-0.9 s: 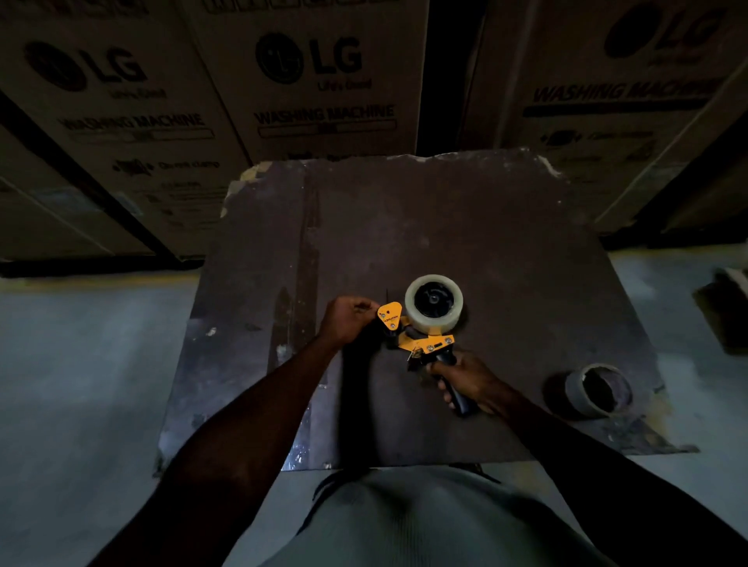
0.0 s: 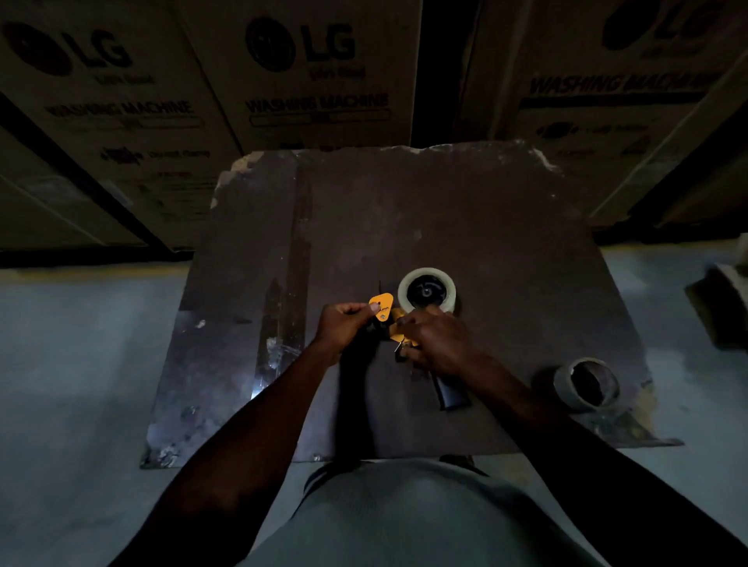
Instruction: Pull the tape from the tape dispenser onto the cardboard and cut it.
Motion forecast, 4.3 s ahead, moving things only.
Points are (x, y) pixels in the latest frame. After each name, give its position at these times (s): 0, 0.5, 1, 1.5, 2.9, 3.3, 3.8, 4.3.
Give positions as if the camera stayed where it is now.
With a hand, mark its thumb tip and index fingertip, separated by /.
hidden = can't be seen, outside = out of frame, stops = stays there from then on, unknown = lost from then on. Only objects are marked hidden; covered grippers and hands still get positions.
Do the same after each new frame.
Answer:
yellow and black tape dispenser with clear tape roll: (417, 318) (417, 310) (420, 326) (451, 341) (478, 385) (491, 408) (519, 470) (526, 492)
left hand: (379, 309)/(376, 309) (377, 307)/(376, 309) (377, 307)/(369, 306) (405, 309)/(410, 318) (440, 377)/(438, 338) (462, 420)/(455, 359) (468, 432)/(480, 380) (493, 463)/(482, 387)
right hand: (401, 350)/(397, 328) (393, 329)/(401, 331) (415, 362)/(419, 374) (448, 397)/(449, 391) (486, 441)/(496, 416) (504, 469)/(511, 442) (546, 542)/(543, 517) (537, 542)/(538, 544)

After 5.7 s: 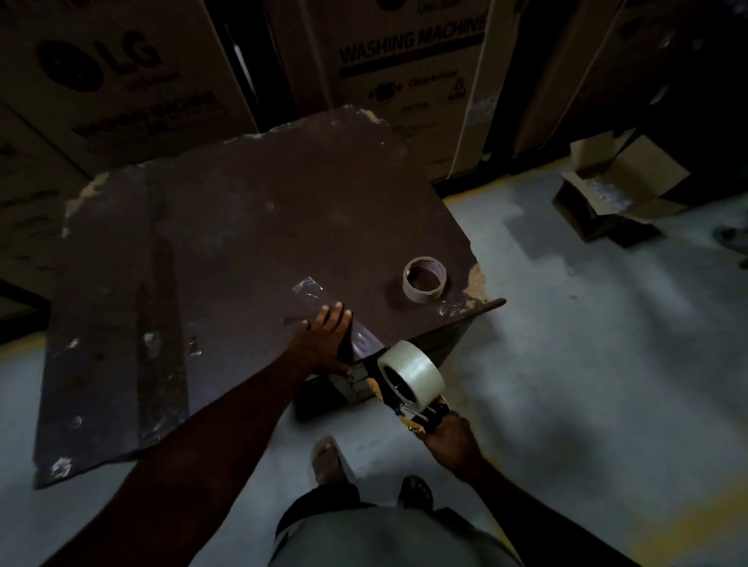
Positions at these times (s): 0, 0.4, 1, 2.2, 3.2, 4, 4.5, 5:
yellow and black tape dispenser with clear tape roll: (409, 392) (425, 389) (374, 301) (293, 160) (254, 194) (262, 194) (282, 200) (291, 206)
left hand: (351, 372)/(347, 309) (352, 371)/(346, 310) (348, 365)/(341, 317) (249, 178)/(238, 162) (187, 199)/(179, 185) (197, 189)/(208, 189) (213, 202)/(227, 184) (222, 226)/(225, 215)
right hand: (409, 429)/(420, 417) (427, 435)/(437, 438) (364, 343)/(371, 350) (295, 196)/(311, 203) (278, 232)/(301, 236) (274, 232)/(300, 235) (288, 237)/(301, 234) (293, 236)/(298, 232)

